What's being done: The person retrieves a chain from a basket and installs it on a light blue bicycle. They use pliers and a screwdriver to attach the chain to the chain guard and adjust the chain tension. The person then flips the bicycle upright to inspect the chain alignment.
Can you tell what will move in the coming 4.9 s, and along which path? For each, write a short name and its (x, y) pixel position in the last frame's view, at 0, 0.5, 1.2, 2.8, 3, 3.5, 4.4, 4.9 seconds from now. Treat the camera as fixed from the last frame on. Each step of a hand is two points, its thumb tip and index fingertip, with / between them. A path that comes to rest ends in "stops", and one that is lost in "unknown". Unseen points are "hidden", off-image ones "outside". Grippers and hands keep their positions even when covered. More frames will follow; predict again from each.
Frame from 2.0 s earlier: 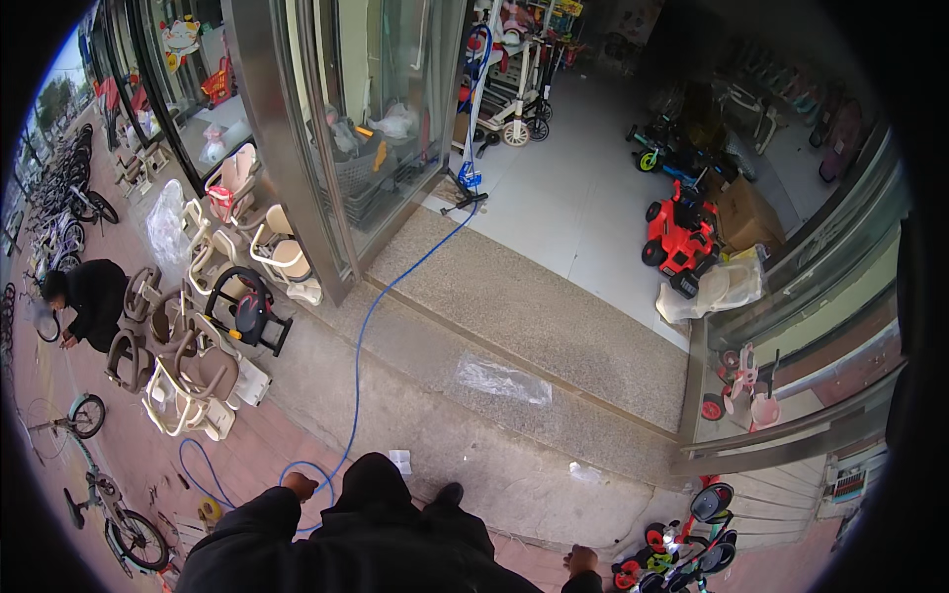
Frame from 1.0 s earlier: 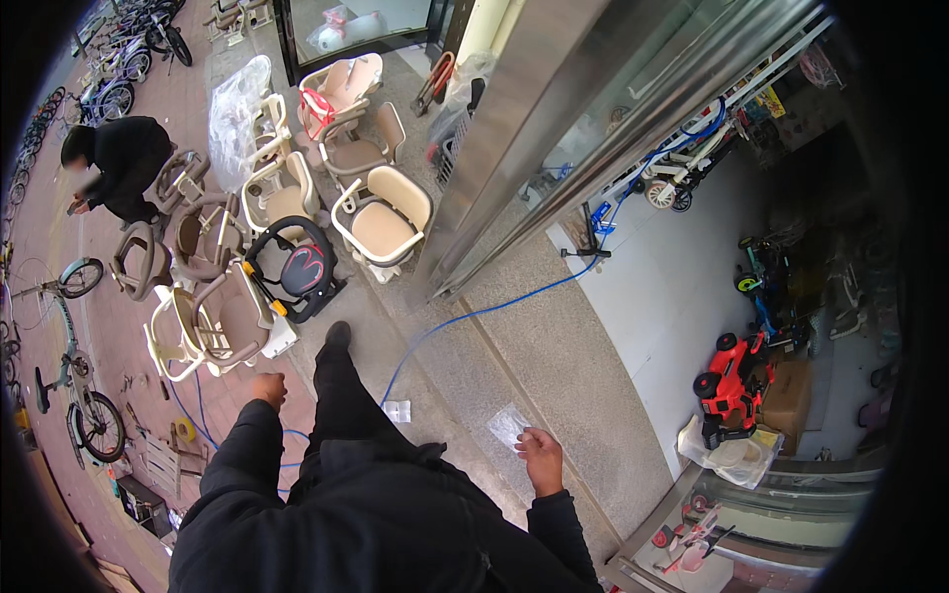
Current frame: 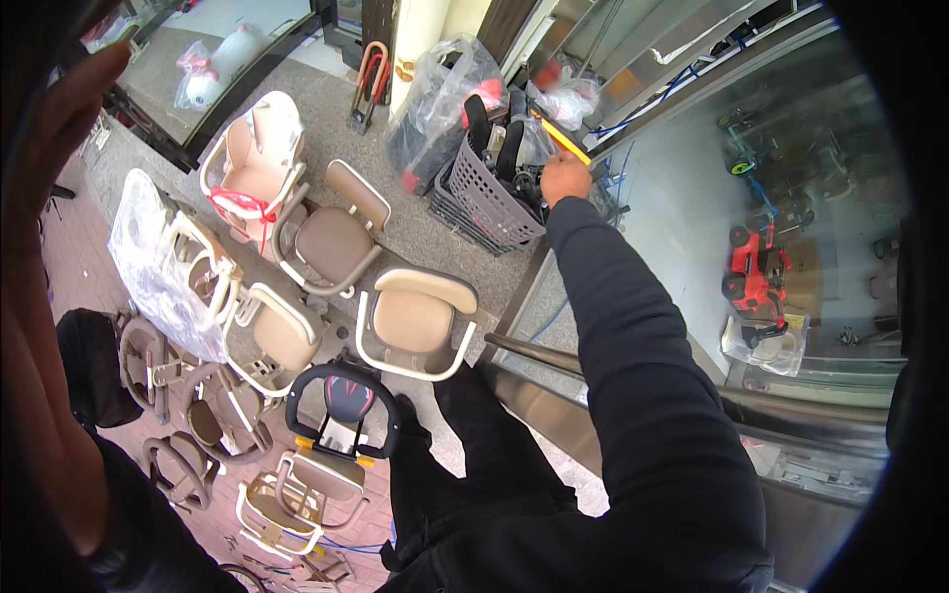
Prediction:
gray perforated plastic basket of parts: (494, 190) (494, 190) (513, 189) (516, 179) (524, 181) (494, 211) stops
thin metal wire: hidden hidden hidden hidden (603, 70) (437, 176) outside outside
right hand: (553, 155)/(553, 158) (567, 143)/(567, 144) (518, 95)/(522, 90) (570, 56)/(568, 51) (621, 38)/(619, 29) (483, 88)/(434, 80) (509, 460)/(514, 459) outside

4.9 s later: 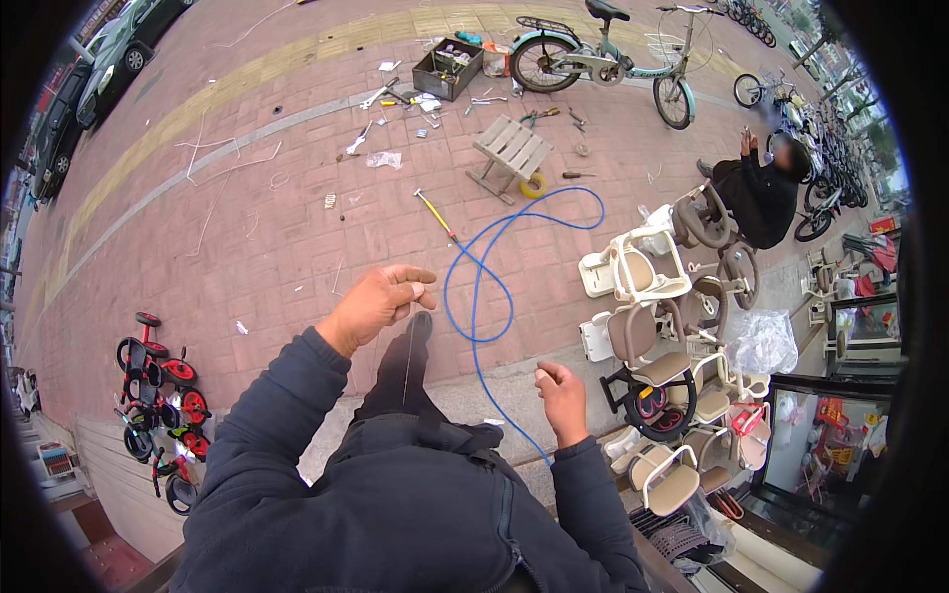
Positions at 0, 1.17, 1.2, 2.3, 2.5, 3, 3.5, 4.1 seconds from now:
thin metal wire: (409, 344) (519, 62) (518, 57) (551, 61) (556, 86) (539, 64) (523, 45) (547, 41)
green-handled pliers: (531, 117) (531, 117) (531, 117) (531, 117) (531, 117) (531, 117) (530, 103) (556, 57)
left hand: (418, 286)/(430, 282) (516, 49)/(517, 56) (515, 43)/(516, 50) (477, 29)/(472, 33) (473, 59)/(467, 62) (517, 71)/(519, 75) (521, 44)/(524, 46) (543, 40)/(545, 42)
right hand: (535, 372)/(535, 364) (527, 66)/(520, 74) (526, 59)/(519, 67) (539, 54)/(538, 58) (547, 80)/(546, 84) (524, 143)/(525, 148) (534, 105)/(535, 109) (555, 66)/(550, 59)

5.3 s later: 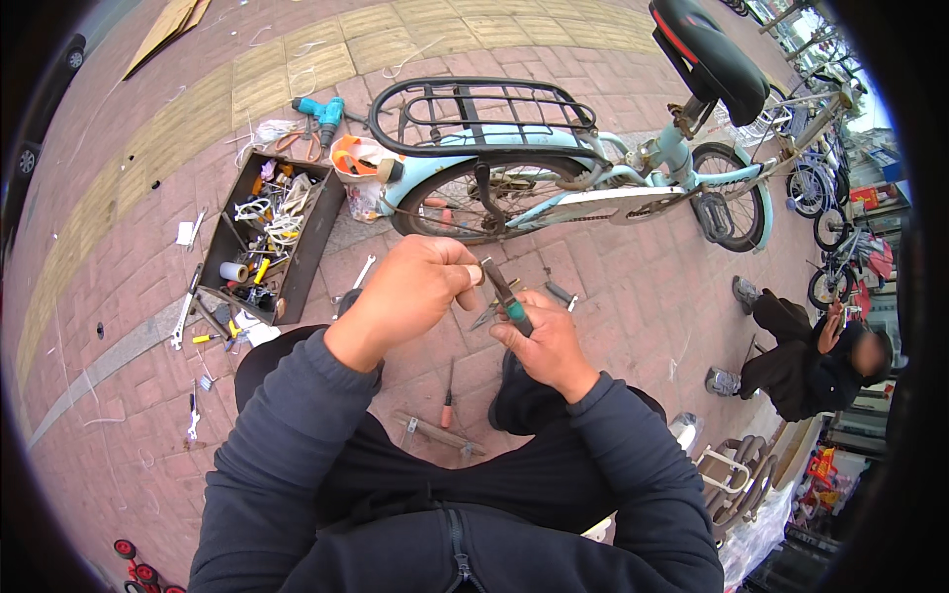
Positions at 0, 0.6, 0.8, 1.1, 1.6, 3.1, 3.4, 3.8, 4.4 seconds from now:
thin metal wire: (483, 268) (483, 291) hidden hidden hidden hidden hidden hidden hidden
green-handled pliers: (507, 301) (471, 352) stops
light blue bicycle: (645, 181) (645, 181) (645, 181) (638, 178) (638, 169) (578, 214) (575, 206) (592, 202) (604, 202)
left hand: (476, 272)/(480, 280) (481, 276)/(485, 274) (469, 226)/(453, 214) (375, 120)/(378, 128) (378, 140)/(381, 143) (224, 142)/(225, 146) (453, 156)/(455, 136) (562, 234)/(562, 218) (549, 246)/(547, 237)
right hand: (491, 333)/(504, 320) (481, 318)/(468, 314) (512, 289)/(497, 299) (722, 173)/(715, 172) (761, 72)/(749, 85) (656, 210)/(667, 224) (633, 270)/(634, 267) (533, 302)/(544, 306) (615, 259)/(622, 245)

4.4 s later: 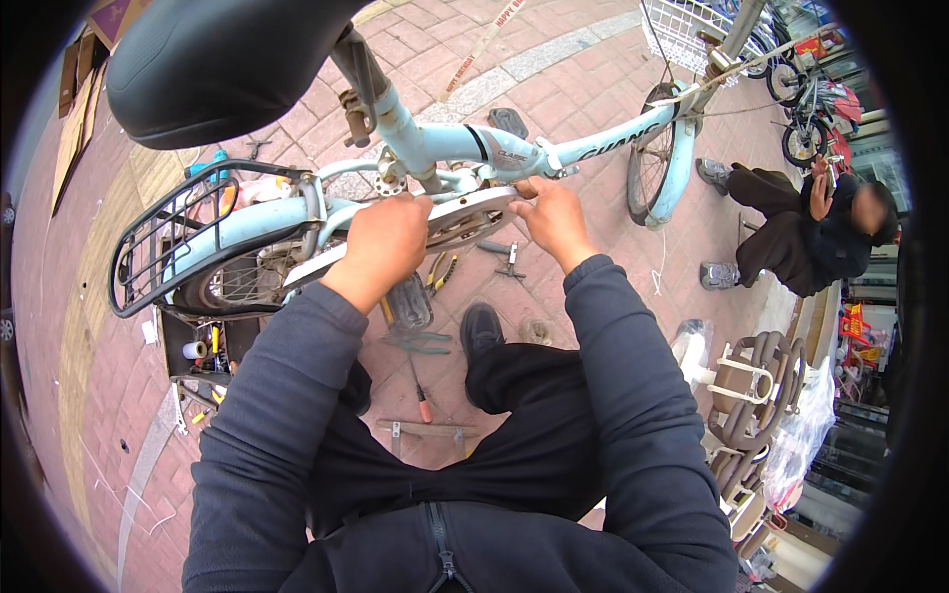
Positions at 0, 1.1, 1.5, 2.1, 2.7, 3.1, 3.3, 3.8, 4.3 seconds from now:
left hand: (419, 229)/(414, 220) (406, 275)/(396, 253) (410, 258)/(404, 252) (429, 251)/(420, 246) (430, 246)/(422, 232) (475, 194)/(471, 183) (473, 188)/(466, 183) (466, 187)/(465, 187) (470, 191)/(471, 191)
right hand: (513, 207)/(518, 187) (507, 211)/(516, 194) (518, 213)/(523, 196) (519, 197)/(518, 183) (486, 194)/(488, 189) (480, 192)/(484, 188) (479, 193)/(483, 191) stops

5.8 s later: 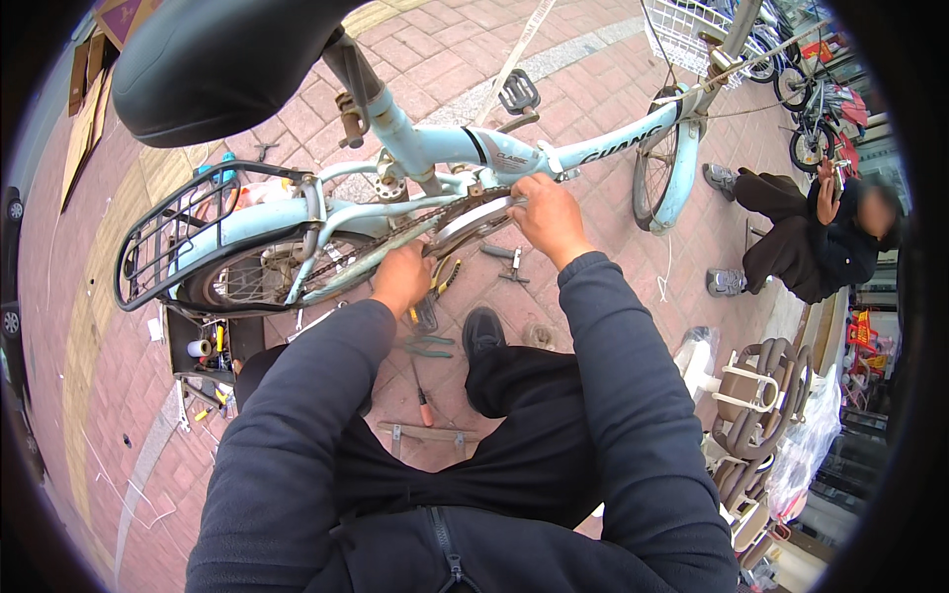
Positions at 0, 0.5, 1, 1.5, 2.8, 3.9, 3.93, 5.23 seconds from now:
left hand: (430, 259)/(421, 247) (432, 250)/(422, 251) (446, 243)/(443, 235) (455, 232)/(454, 223) (450, 209)/(472, 185) (461, 208)/(463, 196) (461, 208)/(462, 197) (452, 227)/(457, 222)
right hand: (513, 210)/(517, 195) (515, 210)/(518, 195) (523, 221)/(531, 206) (517, 218)/(529, 195) (521, 194)/(526, 193) (506, 185)/(506, 189) (504, 184)/(505, 187) (487, 219)/(486, 211)

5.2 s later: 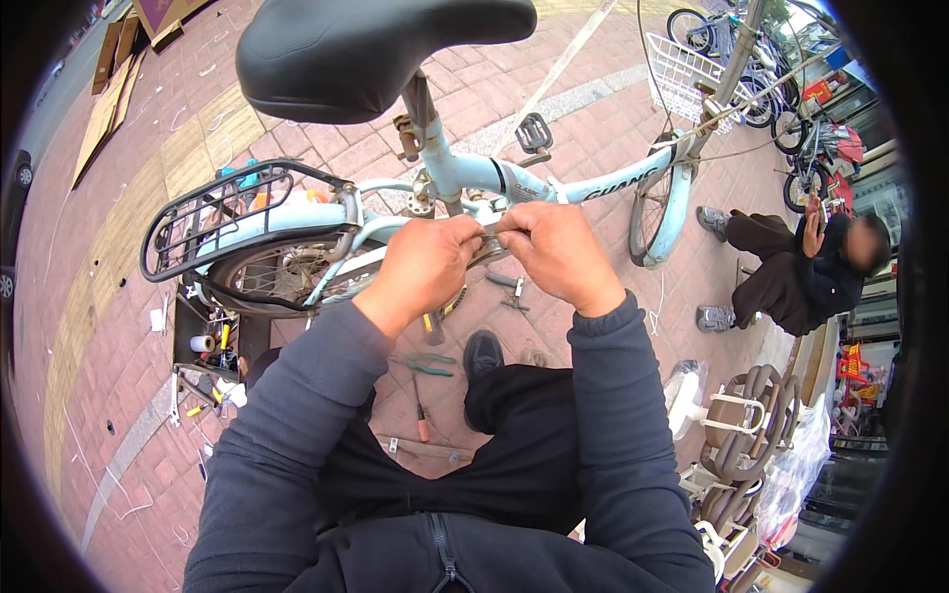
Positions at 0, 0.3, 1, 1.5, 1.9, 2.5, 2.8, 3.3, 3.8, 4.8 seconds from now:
thin metal wire: (491, 233) (469, 260) (452, 246) (422, 243) (433, 256) (446, 312) (455, 331) (452, 275) (444, 270) (450, 285)
left hand: (476, 241)/(480, 238) (424, 272)/(435, 272) (409, 247)/(429, 248) (387, 230)/(398, 227) (400, 246)/(418, 246) (434, 326)/(432, 343) (444, 343)/(437, 351) (443, 277)/(450, 268) (399, 237)/(413, 239) (440, 290)/(445, 290)
right hand: (507, 237)/(506, 230) (507, 246)/(504, 246) (502, 206)/(492, 216) (572, 195)/(601, 174) (470, 273)/(458, 254) (465, 314)/(462, 285) (484, 327)/(477, 314) (462, 287)/(463, 280) (466, 284)/(465, 260) (464, 298)/(469, 294)

